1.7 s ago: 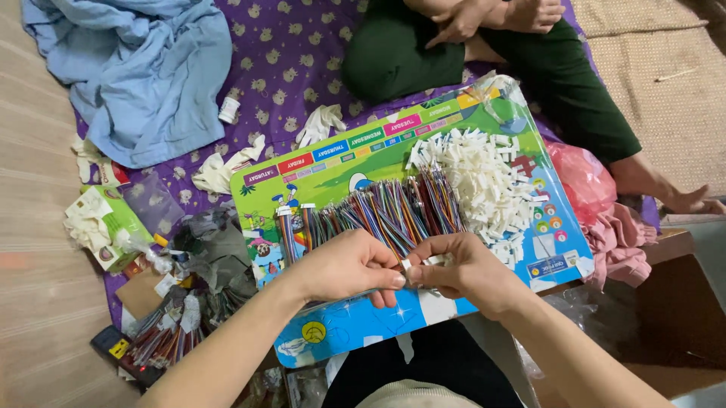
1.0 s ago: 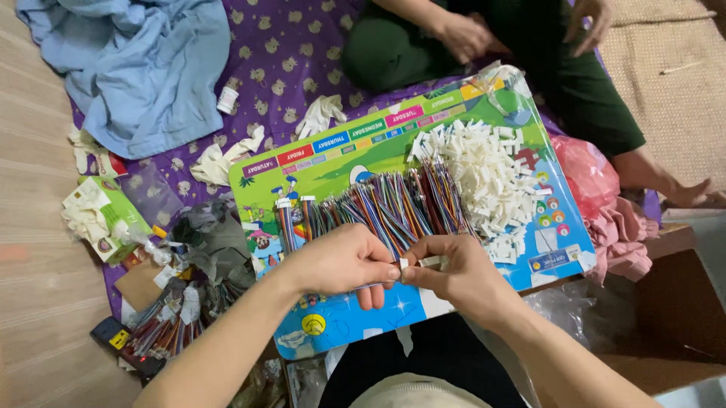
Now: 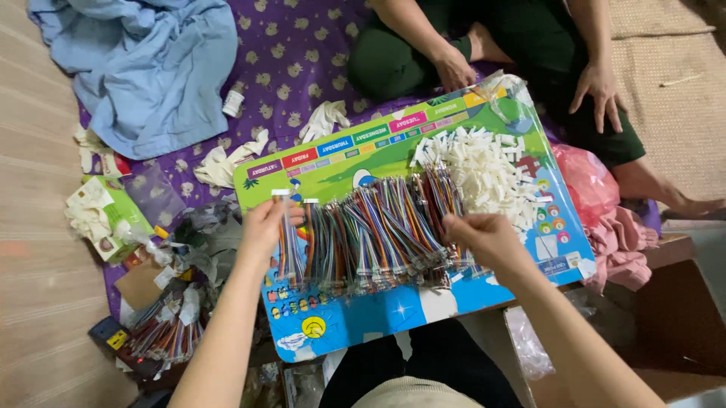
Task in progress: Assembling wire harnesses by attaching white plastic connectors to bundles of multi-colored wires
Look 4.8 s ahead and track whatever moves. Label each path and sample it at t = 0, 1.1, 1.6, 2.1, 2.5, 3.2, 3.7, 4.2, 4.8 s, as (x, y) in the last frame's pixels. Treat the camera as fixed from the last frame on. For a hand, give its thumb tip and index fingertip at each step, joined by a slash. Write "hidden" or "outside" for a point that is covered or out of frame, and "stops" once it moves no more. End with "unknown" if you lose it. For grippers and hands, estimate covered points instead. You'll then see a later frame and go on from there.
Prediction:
multi-colored wire bundle: hidden (453, 227) (475, 208) (509, 215) (508, 211) (464, 216) (477, 231) (475, 317) (477, 322)
white plastic connector: (280, 193) (296, 190) stops
left hand: (281, 202)/(289, 203) (397, 240)/(394, 238) unknown
right hand: (443, 217)/(446, 241) (489, 234)/(485, 246) (514, 243)/(517, 259) (527, 261)/(524, 272) (508, 267)/(501, 285) (473, 277)/(480, 296) (477, 287)/(485, 306) (527, 252)/(499, 254) (532, 262)/(509, 281)

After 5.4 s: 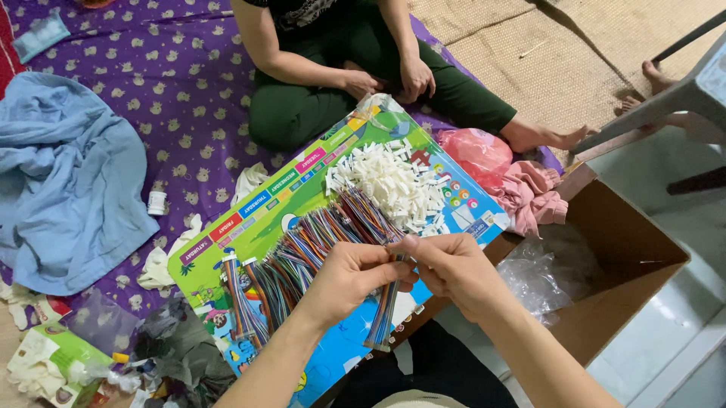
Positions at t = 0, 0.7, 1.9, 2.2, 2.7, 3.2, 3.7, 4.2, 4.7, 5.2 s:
multi-colored wire bundle: (386, 303) (378, 294) hidden hidden (343, 282) (334, 290) (336, 291) stops
white plastic connector: hidden hidden hidden hidden (394, 259) (399, 267) (400, 274) (402, 271) (401, 278) (400, 279)
left hand: (413, 268)/(414, 275) (411, 256)/(417, 254) outside (411, 228)/(404, 245) (385, 262)/(394, 270) (382, 276)/(385, 287) (386, 283)/(385, 294) (387, 282)/(387, 291) (387, 287)/(387, 294) (388, 288)/(385, 298)
right hand: (408, 241)/(401, 261) (402, 236)/(393, 238) (397, 231)/(396, 219) (406, 226)/(407, 214) (398, 267)/(386, 254) (406, 271)/(395, 259) (406, 279)/(393, 266) (406, 280)/(397, 263) (404, 282)/(397, 267) (407, 282)/(397, 271)

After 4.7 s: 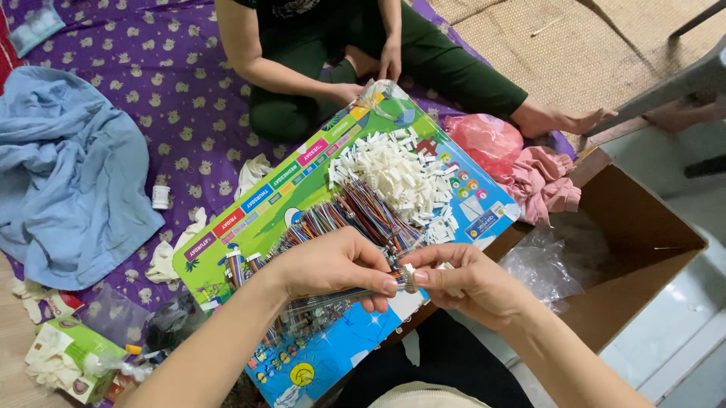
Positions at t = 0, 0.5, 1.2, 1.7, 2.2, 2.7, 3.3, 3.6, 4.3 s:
multi-colored wire bundle: (343, 297) (343, 297) (343, 299) (344, 301) (372, 294) (374, 273) (245, 307) (233, 308) (233, 308)
white plastic connector: (410, 278) (408, 279) (407, 279) (404, 268) (403, 276) (397, 266) (221, 268) (213, 275) (213, 275)
left hand: (395, 289)/(396, 295) (397, 289)/(393, 299) (395, 292)/(395, 299) (401, 282)/(394, 294) (398, 279)/(387, 302) (390, 279)/(385, 293) (221, 275)/(213, 275) (234, 244)/(243, 233) unknown
right hand: (413, 281)/(405, 265) (416, 281)/(405, 269) (410, 286)/(405, 279) (405, 274)/(407, 273) (398, 279)/(404, 279) (398, 271)/(396, 269) (397, 239)/(403, 249) (357, 267)/(367, 259) (398, 250)/(401, 254)

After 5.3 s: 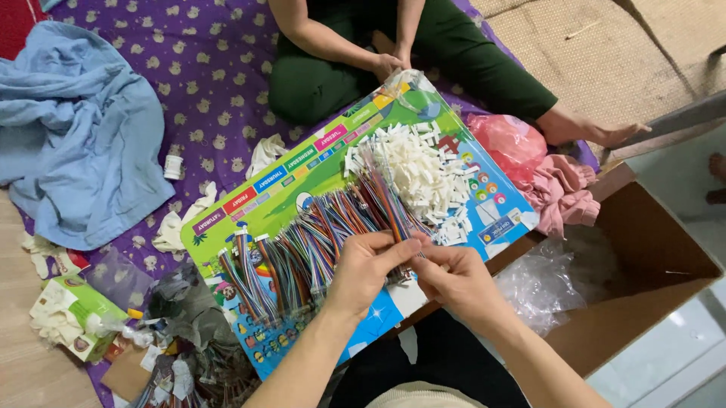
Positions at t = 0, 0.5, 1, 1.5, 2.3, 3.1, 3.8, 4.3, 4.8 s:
multi-colored wire bundle: (391, 210) (388, 241) (414, 290) (412, 292) (380, 275) (373, 295) (359, 300) (361, 298) (355, 300)
white plastic connector: hidden hidden hidden hidden hidden (420, 258) (422, 275) (425, 281) (422, 285)
left hand: (419, 242)/(426, 239) (369, 196)/(384, 194) (432, 259)/(439, 250) (436, 257)/(440, 254) (405, 240)/(410, 248) (412, 269)/(416, 277) (408, 295)/(408, 299) (409, 297)/(410, 299) (405, 301)/(407, 304)
right hand: (412, 258)/(422, 285) (420, 290)/(410, 308) (434, 221)/(416, 239) (423, 226)/(416, 237) (429, 229)/(417, 221) (422, 258)/(413, 260) (429, 276)/(422, 274) (432, 281)/(421, 274) (426, 287)/(418, 280)

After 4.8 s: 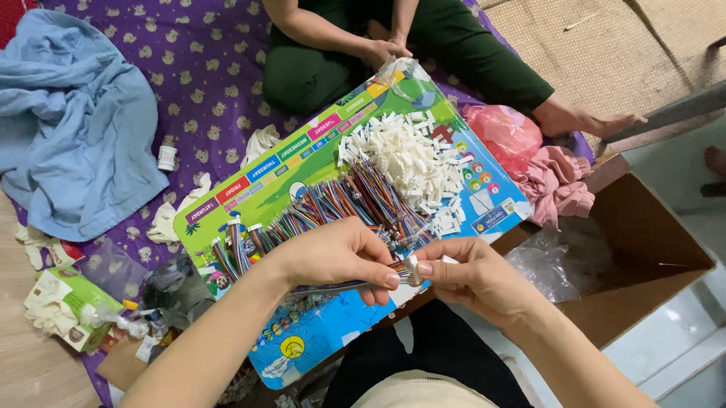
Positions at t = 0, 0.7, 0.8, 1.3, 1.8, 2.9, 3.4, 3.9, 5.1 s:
multi-colored wire bundle: (346, 284) (344, 290) (344, 290) (344, 290) (344, 293) (391, 278) (389, 276) (372, 264) (336, 276)
white plastic connector: (413, 270) (413, 273) (412, 274) (412, 278) (411, 276) (409, 276) (404, 274) (398, 260) (401, 266)
left hand: (395, 284)/(398, 288) (398, 287)/(393, 295) (397, 287)/(392, 295) (396, 290)/(395, 298) (396, 288)/(393, 297) (396, 289)/(387, 306) (397, 286)/(382, 307) (387, 273)/(367, 288) (389, 281)/(380, 277)
right hand: (417, 272)/(410, 265) (415, 271)/(409, 270) (414, 274)/(411, 273) (412, 279)/(407, 280) (411, 280)/(407, 277) (403, 281)/(407, 286) (399, 279)/(401, 280) (399, 265)/(398, 268) (407, 267)/(408, 270)

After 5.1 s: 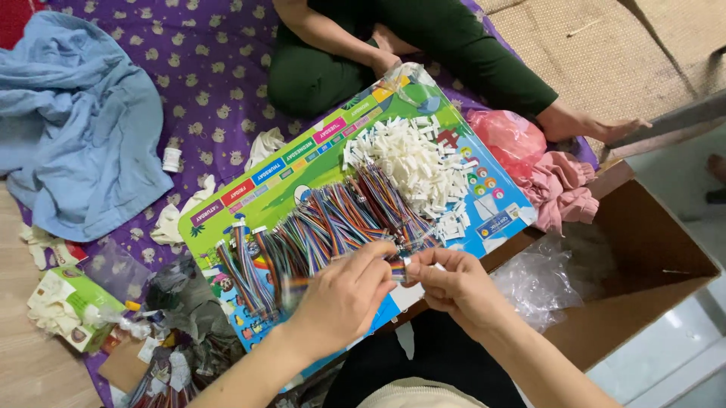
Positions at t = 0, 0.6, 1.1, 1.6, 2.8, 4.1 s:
multi-colored wire bundle: (340, 278) (246, 262) stops
multi-colored wire bundle: hidden hidden (376, 225) (372, 230) (394, 292) (377, 285)
white plastic connector: (406, 269) (234, 226) (244, 222) stops
left hand: (393, 283)/(384, 279) (273, 239)/(271, 234) (387, 242)/(370, 267) (384, 226)/(397, 234) (417, 263)/(423, 258) (405, 270)/(411, 276)
right hand: (410, 270)/(411, 273) (370, 252)/(390, 252) (400, 259)/(410, 283) (392, 277)/(387, 295) (426, 231)/(417, 257) (424, 255)/(408, 246)

